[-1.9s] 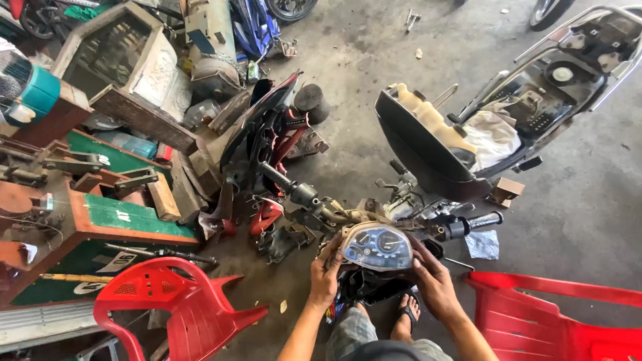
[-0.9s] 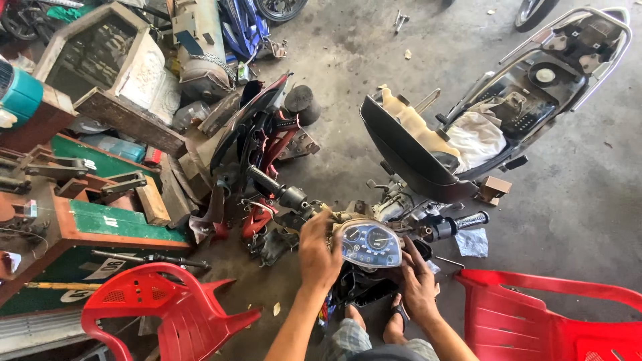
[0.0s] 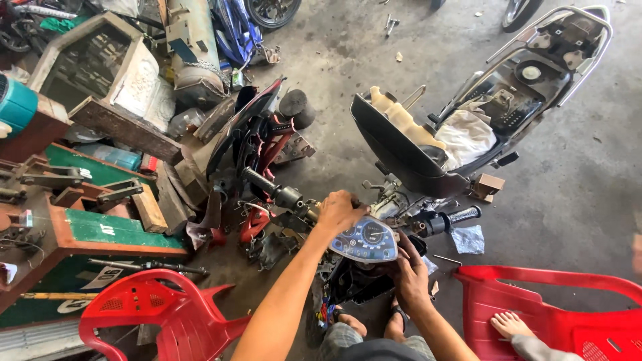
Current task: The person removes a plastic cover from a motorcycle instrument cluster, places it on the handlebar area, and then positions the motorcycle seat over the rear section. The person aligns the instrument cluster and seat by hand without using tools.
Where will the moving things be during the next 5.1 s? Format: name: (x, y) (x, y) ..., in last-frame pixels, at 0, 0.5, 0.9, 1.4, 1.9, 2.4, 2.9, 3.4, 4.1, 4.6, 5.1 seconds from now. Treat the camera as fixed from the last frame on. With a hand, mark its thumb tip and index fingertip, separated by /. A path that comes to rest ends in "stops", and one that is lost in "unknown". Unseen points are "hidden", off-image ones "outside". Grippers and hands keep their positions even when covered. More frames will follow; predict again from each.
cloudy old plastic gauge cover: (366, 240) (366, 239) (367, 242) (367, 237) (370, 234) (372, 232) (351, 202) (370, 270) (395, 260) (404, 264) (425, 263)
left hand: (368, 208)/(358, 205) (343, 257)/(369, 209) (349, 258)/(372, 211) (354, 260)/(369, 205) (354, 260)/(369, 205) (359, 258)/(371, 198) (355, 239)/(332, 171) (339, 273)/(383, 270) (362, 261)/(368, 252) (381, 265)/(380, 255) (399, 264)/(396, 250)
right hand: (398, 255)/(399, 234) (398, 254)/(398, 232) (370, 264)/(394, 231) (364, 261)/(392, 227) (368, 258)/(383, 233) (370, 258)/(381, 231) (375, 252)/(379, 235) (414, 257)/(417, 240) (427, 257)/(427, 237) (432, 261)/(441, 238) (455, 252)/(464, 232)

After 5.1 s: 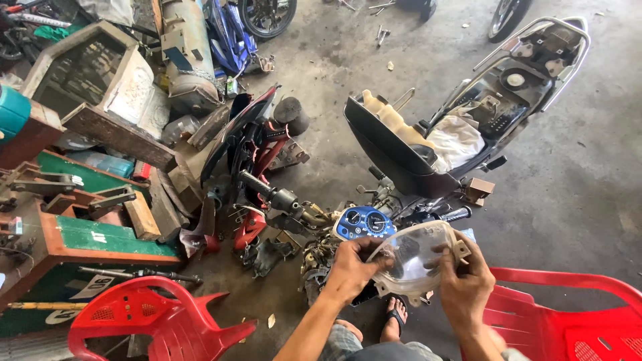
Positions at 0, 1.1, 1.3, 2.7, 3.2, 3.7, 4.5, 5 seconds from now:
cloudy old plastic gauge cover: (416, 259) (437, 287) (447, 309) (380, 320) (378, 300) stops
translucent white plastic bag: (416, 275) (416, 275) (416, 275) (416, 275) (411, 270) (436, 306) outside outside
left hand: (392, 263)/(389, 249) (413, 279)/(411, 271) (418, 295)/(416, 286) (361, 316)/(357, 310) (381, 273)/(377, 263) (395, 308)/(393, 307) outside/(439, 355) outside
right hand: (446, 250)/(454, 231) (446, 282)/(446, 279) (453, 302)/(455, 299) unknown

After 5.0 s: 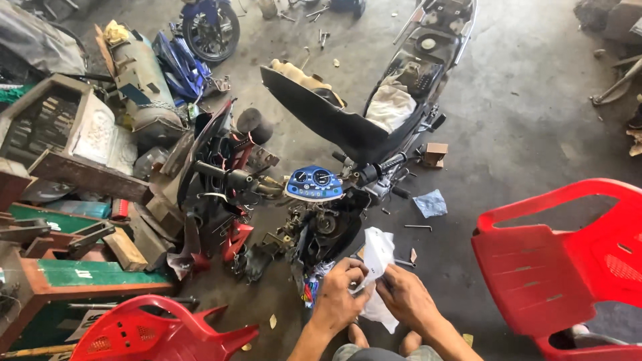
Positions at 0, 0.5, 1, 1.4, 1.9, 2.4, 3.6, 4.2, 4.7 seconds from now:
clear new plastic gauge cover: hidden hidden hidden (357, 274) (310, 246) (311, 267) (347, 217) (333, 194) (341, 187)
translucent white plastic bag: (377, 273) (360, 260) (365, 257) (363, 287) (379, 286) (341, 260) (341, 260) (341, 260) hidden
left hand: (371, 285)/(363, 282) (326, 252)/(327, 246) (346, 264)/(345, 250) (348, 265)/(346, 247) (286, 239)/(291, 230) (295, 240)/(309, 238) (311, 222)/(309, 213) (321, 204)/(315, 176) (269, 181)/(271, 177)
right hand: (377, 284)/(379, 277) (387, 273)/(378, 268) (364, 294)/(361, 285) (380, 246)/(378, 241) (418, 239)/(415, 245) (385, 248)/(396, 231) (352, 251)/(362, 188) (344, 231)/(348, 173) (338, 215)/(352, 166)

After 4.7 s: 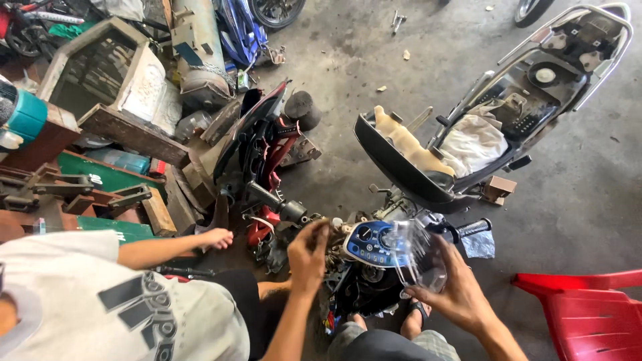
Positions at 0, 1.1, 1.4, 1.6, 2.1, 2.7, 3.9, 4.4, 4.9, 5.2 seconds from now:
clear new plastic gauge cover: (416, 257) (410, 270) (403, 263) (394, 259) (388, 293) (395, 253) (370, 255) (377, 259) stops
left hand: (332, 231)/(333, 222) (398, 319)/(380, 248) (399, 302)/(376, 230) (391, 296)/(374, 224) (383, 279)/(409, 271) (339, 209)/(347, 208) (371, 261)/(366, 240) stops
right hand: (407, 293)/(434, 232) (407, 281)/(427, 249) (400, 284)/(419, 246) (395, 289)/(414, 240) (420, 307)/(400, 278) (406, 289)/(412, 227) (393, 289)/(375, 233) (408, 262)/(410, 258) stops

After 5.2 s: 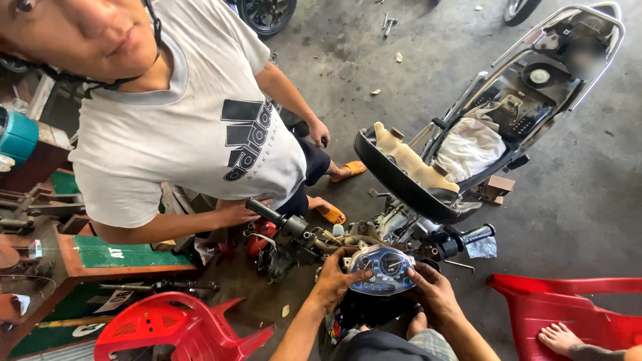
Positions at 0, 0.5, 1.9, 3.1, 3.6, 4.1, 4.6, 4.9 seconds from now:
clear new plastic gauge cover: (381, 271) (382, 269) (378, 265) (378, 265) (378, 266) (378, 261) (381, 258) (378, 254)
left hand: (371, 273)/(364, 253) (371, 272)/(366, 251) (365, 261)/(358, 242) (366, 265)/(360, 243) (365, 265)/(358, 245) (345, 251)/(354, 245) (349, 259)/(347, 253) (354, 255)/(347, 253)

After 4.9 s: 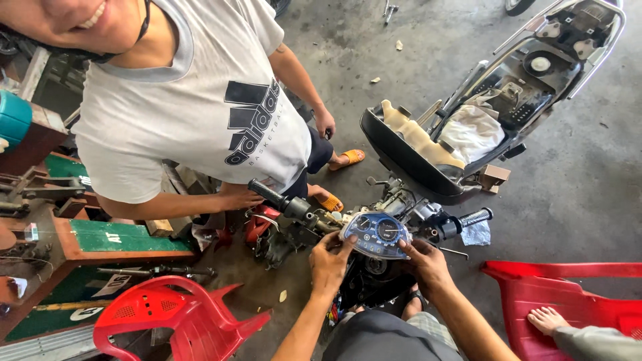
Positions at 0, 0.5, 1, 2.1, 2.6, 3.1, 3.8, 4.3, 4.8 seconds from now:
clear new plastic gauge cover: (376, 236) (379, 235) (379, 233) (376, 238) (379, 248) (374, 255) stops
left hand: (353, 236)/(346, 235) (358, 233)/(354, 240) (361, 235)/(360, 237) (368, 246)/(361, 237) (364, 248)/(355, 238) (366, 253)/(360, 239) (363, 255)/(356, 241) (364, 253)/(357, 241) (366, 249)/(356, 237)
right hand: (405, 241)/(400, 240) (407, 244)/(399, 245) (405, 243)/(400, 245) (381, 262)/(376, 212) (397, 246)/(399, 231) (391, 249)/(391, 236) (380, 249)/(381, 223) (375, 251)/(370, 226) (378, 250)/(376, 224)

